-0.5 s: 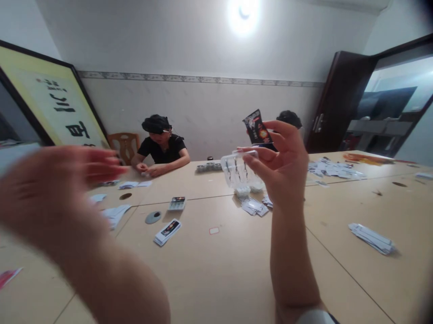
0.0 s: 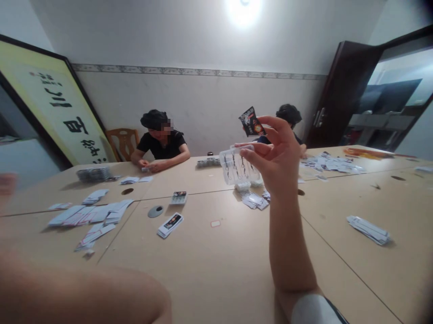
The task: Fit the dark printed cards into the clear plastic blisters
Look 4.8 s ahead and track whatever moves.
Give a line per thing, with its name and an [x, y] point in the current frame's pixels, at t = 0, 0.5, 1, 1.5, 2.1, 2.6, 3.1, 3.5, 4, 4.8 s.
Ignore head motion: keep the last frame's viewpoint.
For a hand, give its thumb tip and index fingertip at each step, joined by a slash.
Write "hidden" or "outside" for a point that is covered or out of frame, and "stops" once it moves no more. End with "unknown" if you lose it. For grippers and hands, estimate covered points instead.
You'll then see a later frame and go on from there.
clear plastic blister with small dark parts: [239, 167] [231, 161] [225, 162] [230, 163] [223, 165] [222, 168] stops
dark printed card: [251, 122] [252, 118] [242, 121] [276, 134] [237, 155] [232, 160] stops
right hand: [243, 152]/[259, 123] [235, 149]/[259, 121] [229, 148]/[250, 124] [277, 135]/[284, 134] [227, 153]/[235, 152] [225, 158]/[230, 160] stops

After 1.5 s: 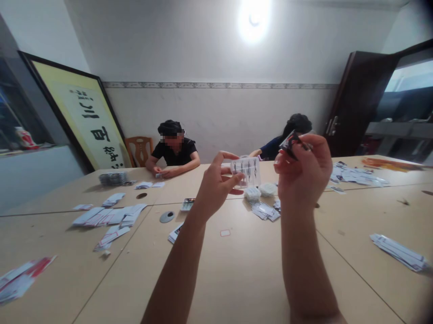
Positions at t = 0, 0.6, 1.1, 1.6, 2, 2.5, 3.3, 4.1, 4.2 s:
clear plastic blister with small dark parts: [245, 172] [240, 174] [239, 177] stops
dark printed card: [292, 145] [253, 165] [249, 169] stops
left hand: [248, 174]/[238, 162] [237, 164]/[238, 157] [236, 162]/[238, 161] [241, 168]/[239, 162] [239, 169]/[239, 163] [241, 167]/[238, 163] [240, 166]/[236, 166] [245, 165]/[240, 165] [245, 165]/[239, 165]
right hand: [293, 146]/[301, 145] [244, 162]/[251, 162] [242, 167]/[247, 169] [242, 169]/[247, 171] [243, 169]/[247, 170] stops

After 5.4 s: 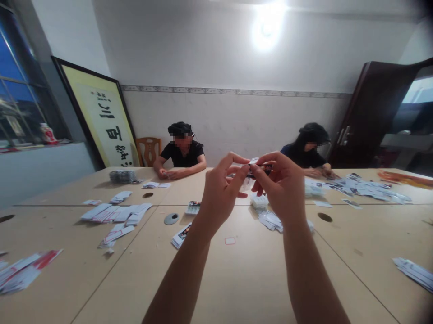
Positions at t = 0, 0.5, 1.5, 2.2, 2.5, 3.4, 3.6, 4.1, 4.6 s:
dark printed card: [260, 169] [258, 171] [255, 167] [257, 166] [259, 167] [259, 167] [258, 167] [257, 168] [244, 167]
left hand: [256, 166]/[251, 166] [256, 166]/[250, 168] [254, 163]/[246, 163] [255, 164]/[248, 165] [258, 165]/[249, 167] [257, 166]/[250, 167] [255, 166]/[250, 167] [247, 162]/[246, 165] [254, 164]/[236, 163]
right hand: [251, 167]/[258, 169] [251, 166]/[260, 167] [259, 163]/[270, 164] [264, 161]/[271, 167] [265, 162]/[273, 168] [265, 160]/[273, 168] [264, 160]/[276, 168] [270, 161]/[273, 164] [257, 163]/[263, 163]

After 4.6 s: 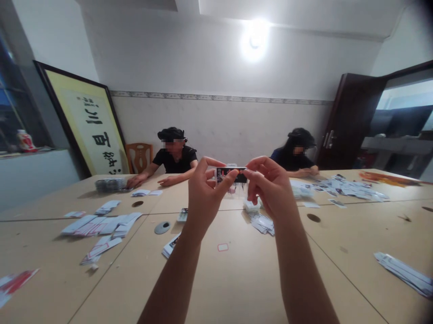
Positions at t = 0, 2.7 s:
clear plastic blister with small dark parts: [232, 183] [188, 214]
dark printed card: [231, 175] [190, 209]
left hand: [240, 171]/[223, 170] [190, 206]/[186, 205]
right hand: [243, 170]/[249, 170] [254, 171]/[254, 167]

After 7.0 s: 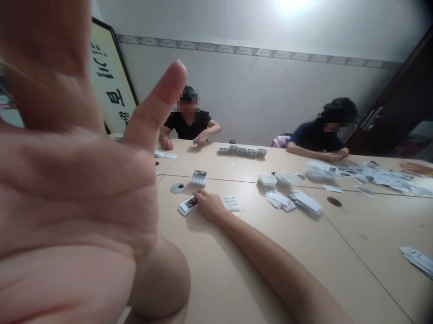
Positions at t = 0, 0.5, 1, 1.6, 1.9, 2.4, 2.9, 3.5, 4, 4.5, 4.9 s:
dark printed card with white backing: [189, 204] [189, 204] [190, 205] [193, 204] [198, 194] [232, 194] [262, 147] [256, 152] [260, 154] [266, 148] [268, 148]
right hand: [199, 201]/[192, 198] [199, 202]/[193, 196] [194, 196]/[194, 190] [194, 194]/[195, 191] [202, 186]/[203, 186] [240, 184]/[241, 185] [274, 145]/[275, 140] [263, 148]/[263, 149] [257, 159]/[259, 162] [263, 157]/[258, 162] [272, 152]/[273, 159]

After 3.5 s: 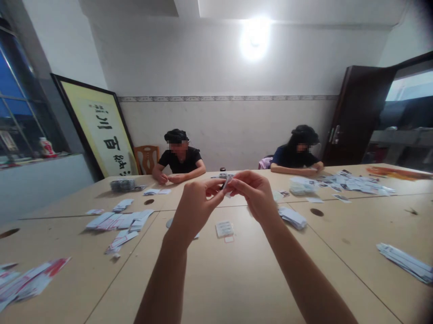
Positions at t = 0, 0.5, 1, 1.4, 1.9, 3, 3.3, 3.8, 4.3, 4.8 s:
dark printed card with white backing: [227, 184] [229, 185] [231, 181] [231, 181] [231, 177] [229, 190] [228, 189] [228, 189] [233, 176] [223, 175]
left hand: [230, 188]/[232, 183] [229, 191]/[235, 185] [229, 187]/[229, 186] [232, 186]/[231, 188] [228, 186]/[232, 184] [225, 190]/[229, 194] [222, 189]/[227, 193] [224, 188]/[228, 191] [222, 184]/[226, 190] [219, 183]/[220, 186]
right hand: [230, 181]/[231, 181] [227, 188]/[230, 190] [229, 187]/[228, 190] [234, 184]/[236, 188] [232, 184]/[231, 186] [231, 191]/[230, 194] [230, 191]/[229, 194] stops

